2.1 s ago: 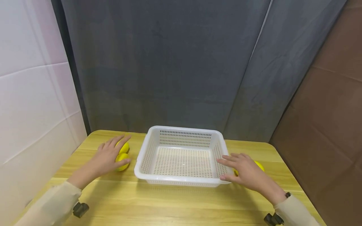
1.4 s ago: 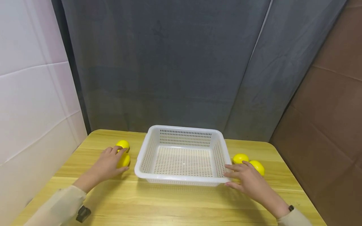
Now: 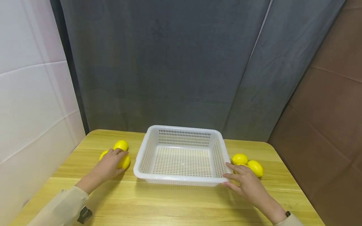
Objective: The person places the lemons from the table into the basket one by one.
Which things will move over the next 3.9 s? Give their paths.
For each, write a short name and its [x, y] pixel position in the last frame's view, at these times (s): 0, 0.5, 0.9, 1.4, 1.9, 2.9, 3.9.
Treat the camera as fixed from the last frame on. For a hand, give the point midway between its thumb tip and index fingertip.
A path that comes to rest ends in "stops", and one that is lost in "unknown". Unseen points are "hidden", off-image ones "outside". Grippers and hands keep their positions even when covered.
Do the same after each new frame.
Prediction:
yellow lemon: [123, 161] [124, 162] [124, 161] [125, 162] [125, 161] [124, 142] [141, 130]
left hand: [120, 161] [120, 162] [121, 162] [122, 162] [122, 159] [121, 141] [137, 129]

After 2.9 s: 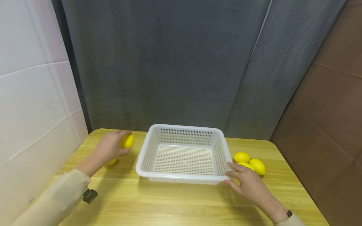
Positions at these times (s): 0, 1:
yellow lemon: [127, 141] [143, 129]
left hand: [123, 140] [139, 128]

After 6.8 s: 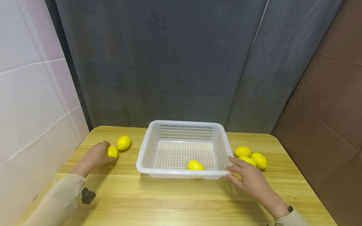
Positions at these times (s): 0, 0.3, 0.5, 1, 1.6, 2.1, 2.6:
yellow lemon: [111, 153] [111, 153] [111, 153] [111, 151] [113, 143] [122, 132] hidden
left hand: [105, 152] [106, 152] [106, 152] [105, 149] [107, 141] [117, 131] unknown

